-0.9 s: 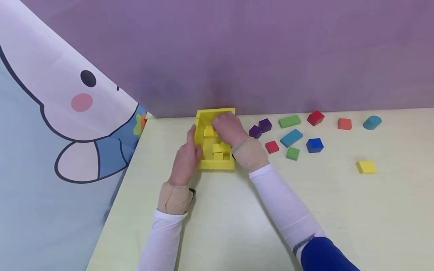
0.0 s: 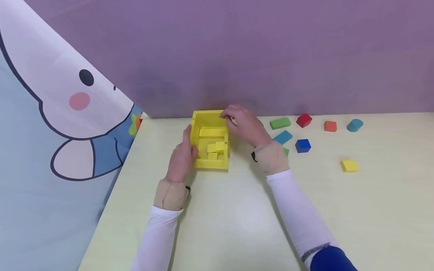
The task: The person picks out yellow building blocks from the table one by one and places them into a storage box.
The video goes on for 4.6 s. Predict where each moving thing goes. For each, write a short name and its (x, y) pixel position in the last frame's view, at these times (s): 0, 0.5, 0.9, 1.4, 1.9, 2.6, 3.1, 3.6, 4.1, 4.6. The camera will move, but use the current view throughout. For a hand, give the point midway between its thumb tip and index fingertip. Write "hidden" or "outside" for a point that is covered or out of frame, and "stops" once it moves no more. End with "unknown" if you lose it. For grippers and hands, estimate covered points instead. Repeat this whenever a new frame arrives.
flat yellow block: (350, 166) (350, 166) (350, 166) (350, 166) (350, 166) (350, 166) (353, 164) (362, 161) (357, 151) (338, 143)
right hand: (221, 119) (242, 127) (265, 133) (286, 140) (312, 149) (332, 162) (341, 163) (349, 162) (341, 154) (323, 146)

